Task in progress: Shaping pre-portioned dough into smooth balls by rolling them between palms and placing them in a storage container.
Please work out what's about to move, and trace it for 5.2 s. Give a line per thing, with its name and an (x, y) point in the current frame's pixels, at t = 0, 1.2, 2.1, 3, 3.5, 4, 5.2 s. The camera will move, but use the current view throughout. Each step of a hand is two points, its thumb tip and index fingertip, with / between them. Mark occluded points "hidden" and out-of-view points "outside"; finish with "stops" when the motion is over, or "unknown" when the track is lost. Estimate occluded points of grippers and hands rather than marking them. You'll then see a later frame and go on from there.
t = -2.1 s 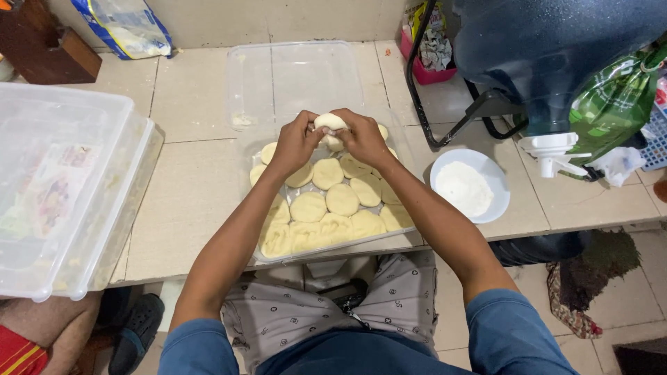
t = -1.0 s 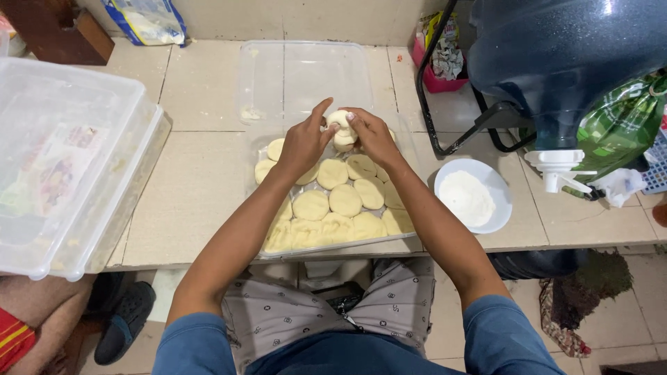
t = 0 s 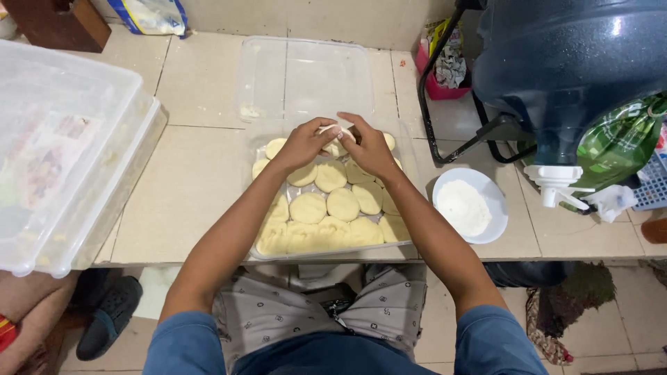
pale dough piece: (338, 129) (348, 106) (347, 133) (333, 199) (336, 193) (342, 203) (329, 199)
left hand: (341, 128)/(338, 124) (361, 112)/(353, 87) (356, 148)/(352, 111) (333, 204)/(342, 191) (338, 195)/(332, 168) (341, 212)/(342, 183) (328, 202)/(326, 187)
right hand: (344, 137)/(340, 115) (369, 108)/(356, 90) (363, 139)/(356, 123) (348, 199)/(342, 185) (346, 194)/(335, 181) (348, 206)/(343, 190) (346, 222)/(345, 199)

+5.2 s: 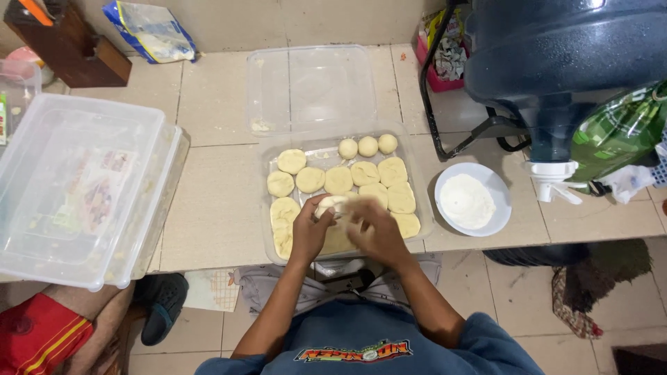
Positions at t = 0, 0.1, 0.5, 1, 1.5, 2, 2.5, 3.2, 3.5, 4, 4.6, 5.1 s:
pale dough piece: (332, 206) (333, 206) (335, 208) (336, 209) (344, 207) (338, 201) (337, 188) (333, 195) stops
left hand: (331, 210)/(329, 195) (333, 208)/(331, 197) (335, 209)/(332, 197) (335, 214)/(333, 199) (343, 219)/(333, 189) (336, 200)/(335, 187) (335, 190)/(335, 172) (334, 196)/(327, 176) (332, 198)/(331, 183) (326, 204)/(326, 180) (331, 204)/(329, 193) (330, 202)/(319, 180)
right hand: (347, 228)/(345, 207) (356, 318)/(337, 297) (344, 304)/(340, 309) (358, 209)/(356, 198) (355, 206)/(352, 195) (348, 212)/(347, 187) (347, 197)/(347, 175) (340, 203)/(341, 188) (335, 204)/(328, 193) (336, 204)/(333, 188) (339, 211)/(337, 179) (341, 202)/(339, 186)

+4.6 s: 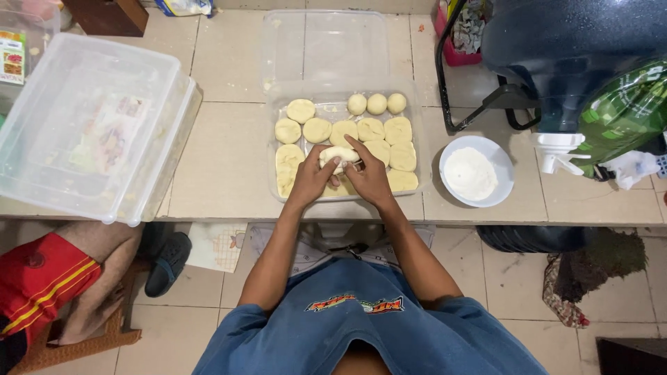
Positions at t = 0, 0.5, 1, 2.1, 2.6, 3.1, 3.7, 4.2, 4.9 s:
left hand: (338, 160)/(338, 150) (338, 156)/(329, 136) (341, 159)/(339, 139) (336, 170)/(338, 144) (337, 164)/(333, 145) (348, 168)/(344, 147) (347, 164)/(342, 152) (333, 162)/(335, 157) (337, 160)/(333, 147)
right hand: (346, 168)/(346, 136) (349, 160)/(348, 144) (353, 160)/(351, 143) (346, 160)/(342, 144) (342, 162)/(345, 136) (352, 157)/(346, 141) (353, 163)/(345, 143) (340, 166)/(338, 146) (344, 158)/(351, 133)

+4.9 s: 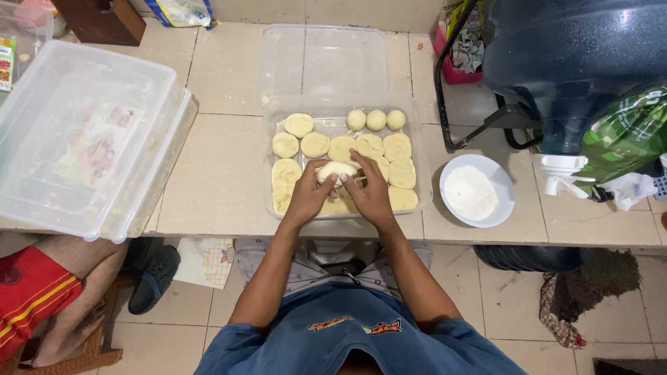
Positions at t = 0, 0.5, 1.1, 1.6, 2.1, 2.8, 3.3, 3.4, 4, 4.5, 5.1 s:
right hand: (344, 176)/(351, 149) (353, 178)/(348, 162) (345, 179)/(343, 161) (340, 187)/(341, 158) (350, 179)/(347, 164) (349, 179)/(337, 160) (346, 182)/(341, 168) (346, 182)/(340, 167) (347, 176)/(343, 163) (351, 176)/(341, 164) (343, 182)/(337, 170)

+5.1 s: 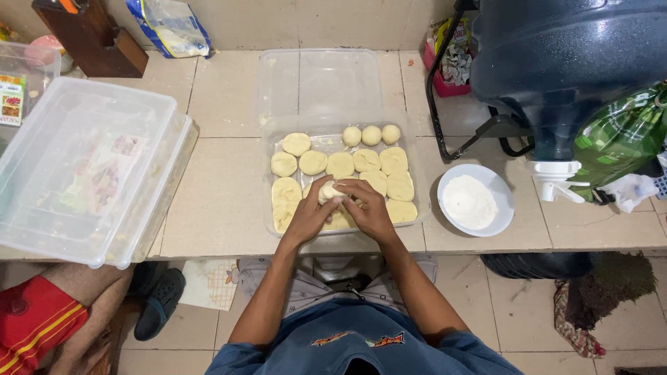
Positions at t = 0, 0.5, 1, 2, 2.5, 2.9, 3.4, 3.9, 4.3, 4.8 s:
left hand: (339, 201)/(334, 179) (330, 196)/(323, 174) (339, 201)/(337, 184) (330, 193)/(325, 178) (343, 203)/(339, 185) (331, 197)/(332, 186) (335, 202)/(337, 178) (329, 192)/(330, 176) (343, 199)/(339, 178) (328, 199)/(323, 180)
right hand: (339, 198)/(334, 186) (340, 194)/(336, 175) (346, 195)/(342, 180) (339, 198)/(344, 168) (342, 195)/(336, 179) (342, 197)/(331, 184) (341, 196)/(342, 171) (340, 191)/(333, 177) (345, 192)/(341, 178) (341, 196)/(331, 183)

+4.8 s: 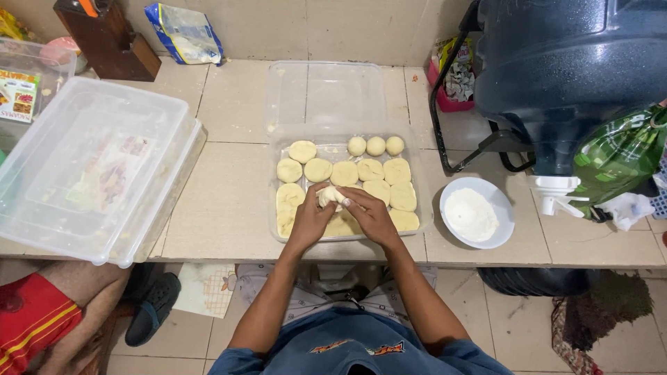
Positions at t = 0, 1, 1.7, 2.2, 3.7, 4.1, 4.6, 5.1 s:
left hand: (333, 206)/(328, 186) (345, 209)/(340, 185) (338, 213)/(339, 187) (337, 201)/(330, 179) (340, 205)/(340, 187) (342, 202)/(342, 189) (334, 204)/(326, 179) (343, 208)/(337, 180)

